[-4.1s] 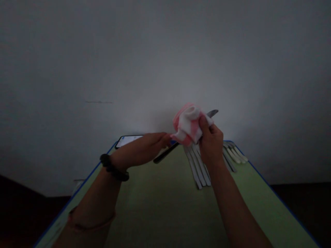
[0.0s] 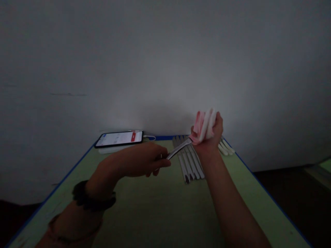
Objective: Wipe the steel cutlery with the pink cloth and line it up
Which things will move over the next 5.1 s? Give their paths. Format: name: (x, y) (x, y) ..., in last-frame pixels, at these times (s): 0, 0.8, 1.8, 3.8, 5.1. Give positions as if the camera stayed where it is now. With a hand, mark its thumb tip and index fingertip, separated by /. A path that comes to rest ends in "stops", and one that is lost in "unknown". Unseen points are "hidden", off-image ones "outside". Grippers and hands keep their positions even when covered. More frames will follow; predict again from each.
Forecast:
pink and white striped cloth: (204, 126) (175, 123) (197, 116) hidden (180, 119)
steel table knife: (191, 141) (181, 133) (187, 138) (188, 118) (183, 131)
left hand: (173, 164)/(162, 171) (174, 157)/(167, 171) (174, 168)/(175, 161) (174, 143)/(168, 153) (173, 156)/(160, 166)
right hand: (218, 112)/(205, 118) (186, 115)/(183, 114) (200, 113)/(197, 113) unknown

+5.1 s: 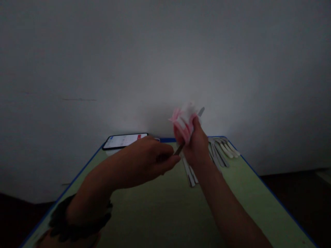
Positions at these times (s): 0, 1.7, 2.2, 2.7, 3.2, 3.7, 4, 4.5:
pink and white striped cloth: (184, 122) hidden hidden hidden (194, 123) (200, 123) (198, 125) (183, 133)
steel table knife: (188, 134) (187, 146) (178, 143) (193, 149) (190, 146) (191, 147) (191, 145) (184, 144)
left hand: (179, 159)/(166, 169) (176, 175)/(176, 170) (173, 173)/(174, 173) (177, 178)/(175, 183) (176, 177)/(177, 179) (176, 179)/(178, 180) (174, 172)/(176, 174) (169, 165)/(170, 175)

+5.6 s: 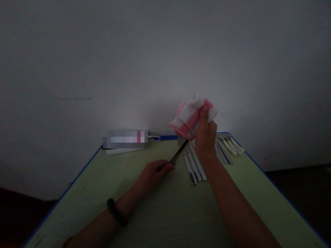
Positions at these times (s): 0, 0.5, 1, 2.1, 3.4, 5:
pink and white striped cloth: (191, 117) (169, 131) hidden (178, 125) (178, 124) (194, 122)
steel table knife: (187, 141) (177, 144) (180, 142) (182, 142) (180, 142) (188, 143)
left hand: (172, 166)/(173, 170) (173, 172)/(173, 171) (172, 173)/(172, 172) (171, 172)/(174, 170) (165, 166)/(168, 155) (170, 168)/(171, 172)
right hand: (203, 109)/(194, 123) (180, 120)/(168, 124) unknown

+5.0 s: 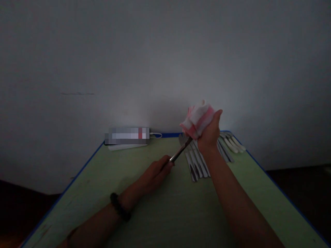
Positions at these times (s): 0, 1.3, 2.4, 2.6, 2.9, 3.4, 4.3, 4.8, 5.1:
pink and white striped cloth: (197, 119) (189, 124) (187, 125) (192, 124) (181, 130) (191, 125) (185, 126) (172, 133) (163, 138)
steel table knife: (190, 140) (187, 142) (186, 142) (187, 144) (185, 141) (186, 144) (187, 141) (173, 135) (171, 135)
left hand: (172, 164)/(173, 169) (172, 166)/(171, 171) (171, 162)/(173, 164) (172, 164)/(173, 168) (171, 162)/(171, 166) (172, 165)/(171, 170) (174, 166)/(179, 169) (167, 157)/(167, 166) (166, 158)/(164, 167)
right hand: (220, 110)/(199, 111) (208, 114)/(194, 115) (210, 117)/(192, 123) (215, 115)/(197, 122) (201, 119)/(187, 128) (212, 115)/(196, 122) (194, 119)/(189, 121) unknown

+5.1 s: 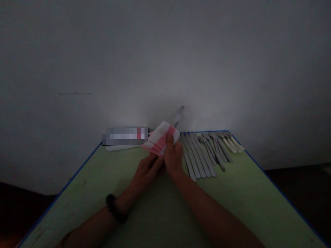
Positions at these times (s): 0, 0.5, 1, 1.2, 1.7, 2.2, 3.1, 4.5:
pink and white striped cloth: (161, 138) (163, 142) (158, 153) (160, 153) (160, 152) (152, 161) (167, 149) (169, 145)
steel table knife: (169, 136) (170, 140) (166, 153) (163, 165) (165, 158) (163, 156) (164, 164) (169, 159)
left hand: (164, 159)/(162, 167) (166, 161)/(164, 171) (163, 180)/(162, 184) (155, 193)/(152, 196) (157, 185)/(157, 182) (159, 186)/(160, 186) (155, 178)/(153, 190) (156, 181)/(159, 177)
right hand: (170, 135)/(164, 145) (171, 138)/(165, 148) (166, 146)/(165, 157) (168, 145)/(165, 154) (169, 146)/(160, 156) (162, 151)/(155, 158) (176, 143)/(167, 148) (180, 140)/(168, 148)

